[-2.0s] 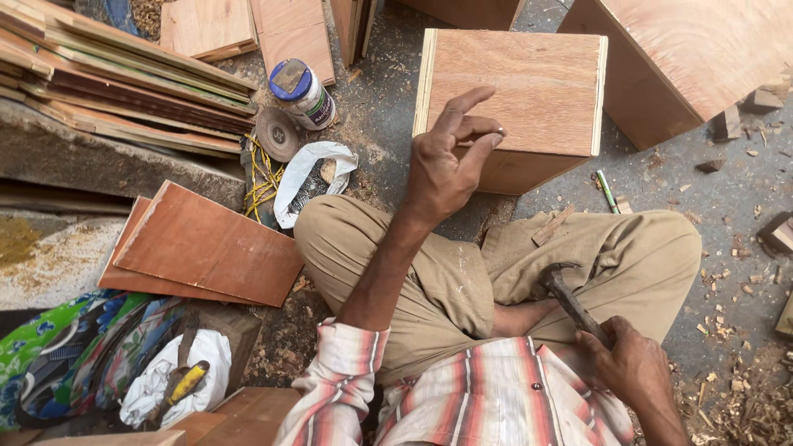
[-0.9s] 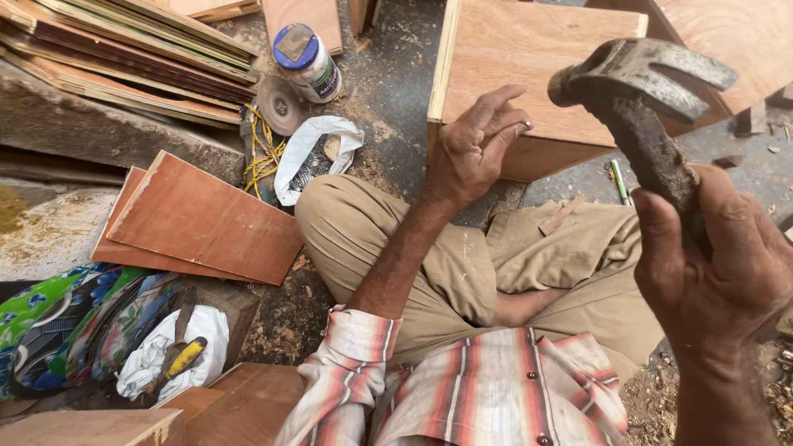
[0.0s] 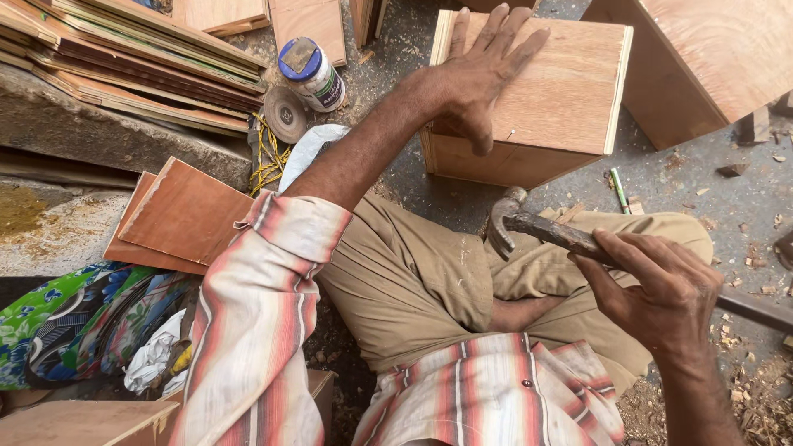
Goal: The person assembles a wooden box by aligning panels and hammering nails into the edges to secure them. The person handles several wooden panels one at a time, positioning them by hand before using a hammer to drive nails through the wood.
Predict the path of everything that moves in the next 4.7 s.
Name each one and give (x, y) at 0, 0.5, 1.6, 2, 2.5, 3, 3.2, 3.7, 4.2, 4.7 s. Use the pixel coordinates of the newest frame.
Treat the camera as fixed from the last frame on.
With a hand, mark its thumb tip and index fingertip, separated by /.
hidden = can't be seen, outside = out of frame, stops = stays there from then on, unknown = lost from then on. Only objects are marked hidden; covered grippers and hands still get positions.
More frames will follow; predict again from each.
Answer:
claw hammer: (601, 249) (588, 212) (658, 152) (587, 198) (629, 329) (600, 308) stops
open plywood box: (527, 97) (524, 92) (524, 94) (518, 106) (543, 95) (526, 94) (515, 90) (568, 102) (586, 98) (528, 74)
left hand: (468, 150)/(538, 28) (470, 155)/(535, 37) (470, 155)/(538, 40) (473, 153)/(544, 46) (458, 148)/(469, 117) (435, 126)/(442, 120) (433, 114)/(430, 88) (484, 145)/(488, 120) (454, 136)/(457, 108) (532, 106)/outside
right hand: (583, 252)/(603, 231) (578, 224)/(591, 203) (651, 200)/(657, 181) (591, 216)/(601, 201) (629, 335)/(652, 342) (552, 95)/(602, 55) (539, 87)/(584, 45) (656, 99)/(686, 76) (674, 125)/(670, 127) (676, 128)/(657, 131)

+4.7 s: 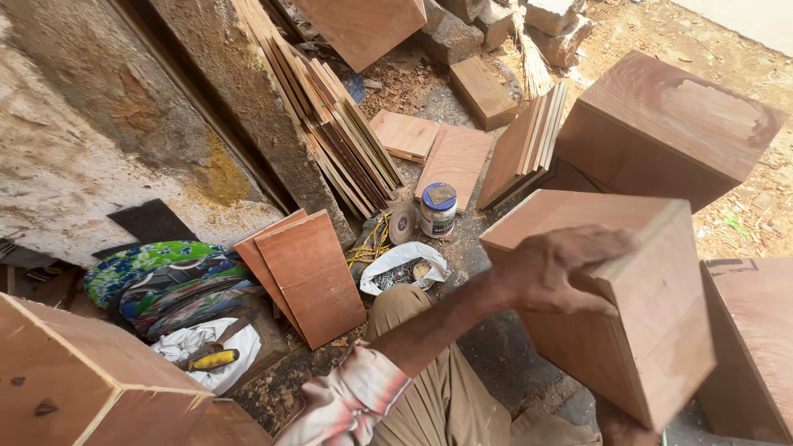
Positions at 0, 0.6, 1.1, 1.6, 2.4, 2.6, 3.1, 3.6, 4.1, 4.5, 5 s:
claw hammer: outside outside outside outside outside outside outside outside (681, 373) (780, 363) (719, 351)
open plywood box: (601, 297) (566, 272) (585, 277) stops
small metal nail: hidden hidden hidden hidden hidden hidden (506, 255) (579, 292) (584, 298) (580, 299) hidden
left hand: (610, 317)/(633, 244) (532, 300)/(548, 271) (413, 252)/(416, 245) (381, 276)/(378, 274) (385, 278)/(384, 278) (385, 269)/(385, 267) (494, 261)/(499, 255) (574, 290)/(586, 269) (578, 295)/(584, 280) (570, 292)/(588, 271) (562, 281)/(584, 265)
right hand: (717, 407)/(699, 402) outside outside outside outside outside outside outside (671, 401)/(700, 389) (706, 403)/(724, 390) (685, 385)/(705, 375)

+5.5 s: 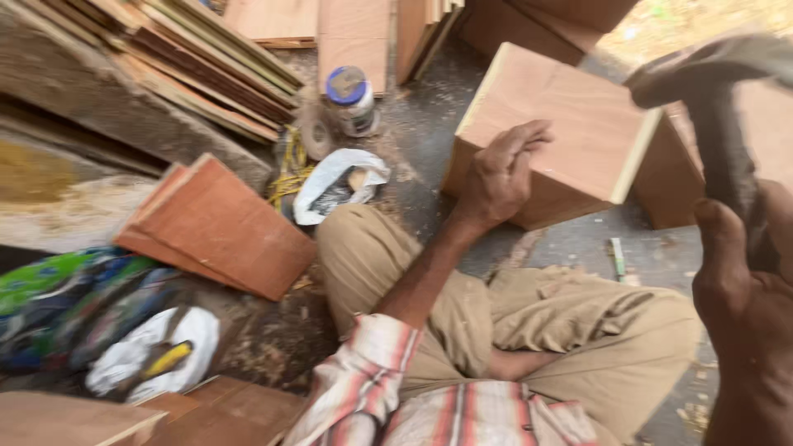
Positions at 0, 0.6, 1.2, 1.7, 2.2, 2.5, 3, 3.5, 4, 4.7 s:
claw hammer: (734, 186) (722, 224) (611, 410) (616, 406) stops
open plywood box: (551, 134) (551, 134) (547, 132) (616, 201) (557, 177) (539, 162) (536, 158) (542, 182) (551, 188) (551, 178)
left hand: (534, 147)/(559, 116) (516, 143)/(540, 114) (550, 43)/(505, 5) (646, 96)/(618, 94) (530, 71)/(520, 56) (466, 150)/(447, 134) (455, 147)/(444, 143) (458, 147)/(459, 149) (476, 150)/(456, 132) (518, 217)/(487, 190)
right hand: (698, 230)/(703, 226) (690, 246)/(707, 234) (612, 414)/(624, 424) (674, 307)/(734, 287) (541, 257)/(552, 242) (535, 236)/(538, 230) (524, 235)/(532, 234) (522, 255)/(529, 255) (532, 259)/(540, 259) (666, 279)/(696, 272)

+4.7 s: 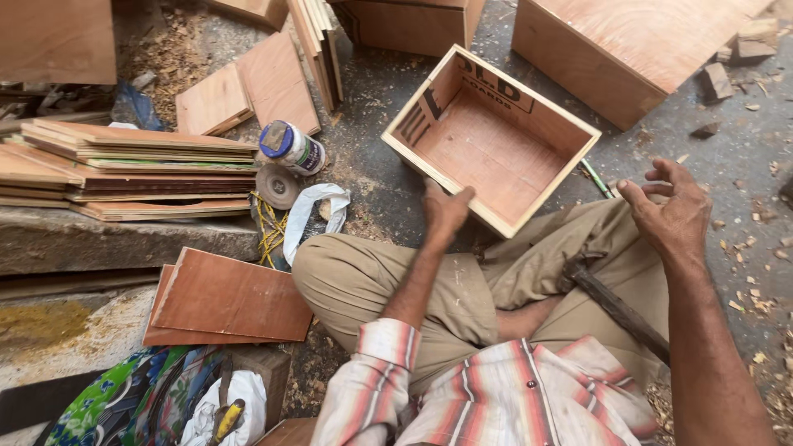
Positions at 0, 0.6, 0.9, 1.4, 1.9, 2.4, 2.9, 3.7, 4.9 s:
open plywood box: (491, 140) (438, 126) (460, 155) (444, 163) (434, 141) (434, 136) (430, 129) (434, 165) (462, 208)
plywood panel with red lettering: hidden hidden hidden hidden hidden (322, 22) (315, 23) outside (454, 116)
left hand: (474, 190)/(440, 176) (490, 154)/(479, 141) (473, 223)/(482, 198) (438, 226)/(430, 203) (369, 133)/(333, 120) (373, 137)/(348, 123) (374, 134)/(339, 124) (351, 114)/(347, 114) (388, 160)/(382, 165)
right hand: (631, 189)/(660, 170) (643, 200)/(663, 191) (648, 199)/(662, 194) (634, 195)/(649, 193) (514, 103)/(514, 102) outside/(311, 1) outside/(307, 3) outside (539, 151)/(543, 144)

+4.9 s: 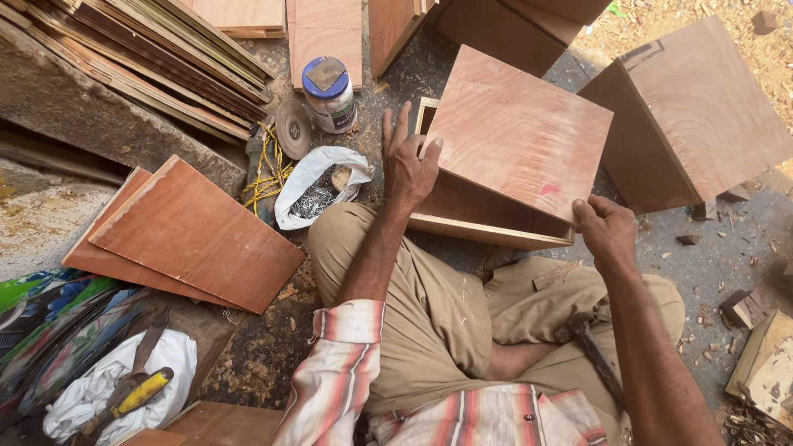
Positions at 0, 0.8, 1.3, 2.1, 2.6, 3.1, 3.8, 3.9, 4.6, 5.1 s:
plywood panel with red lettering: (518, 131) (504, 160) (499, 159) (504, 149) (500, 159) stops
left hand: (437, 143)/(425, 145) (430, 209)/(405, 189) (404, 209)/(397, 177) (420, 201)/(417, 189) (472, 301)/(449, 296) (470, 330)/(433, 331) (302, 189)/(310, 187) (304, 193)/(314, 192) (297, 168)/(301, 171) (340, 190)/(334, 183)
right hand: (578, 201)/(578, 195) (561, 244)/(570, 236) (564, 238)/(566, 243) (576, 232)/(572, 237) (498, 309)/(512, 304) (488, 312)/(495, 323) (475, 305)/(483, 310) (474, 306)/(484, 312) (467, 302)/(477, 299) (532, 328)/(540, 329)

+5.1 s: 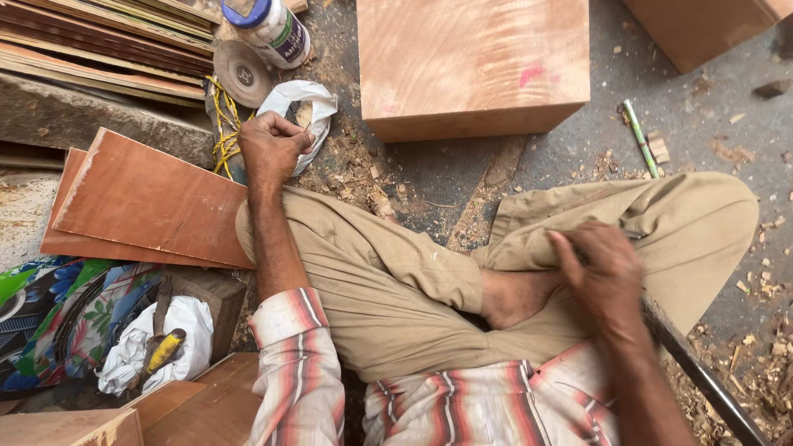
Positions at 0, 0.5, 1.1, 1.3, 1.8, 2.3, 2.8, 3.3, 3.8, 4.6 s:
claw hammer: (663, 328) (664, 322) (660, 245) (649, 176) (633, 170) (636, 196) (605, 225) (566, 216) (575, 208) (582, 207)
small metal nail: (309, 133) (506, 93) (544, 93) (547, 90) (542, 97) (538, 104) hidden hidden hidden hidden
left hand: (312, 134)/(302, 128) (498, 93)/(506, 88) (538, 96)/(542, 71) (540, 95)/(542, 72) (537, 96)/(543, 77) (529, 100)/(534, 83) (535, 111)/(536, 92) (545, 107)/(551, 88) (542, 119)/(544, 95) (537, 111)/(535, 101)
right hand: (557, 241)/(568, 240) (658, 314)/(704, 344) (648, 263)/(640, 272) (639, 184)/(636, 204) (606, 162)/(630, 151) (610, 184)/(633, 175) (645, 197)/(627, 210) (626, 185)/(607, 191) (640, 176)/(619, 186) (629, 179)/(609, 191)

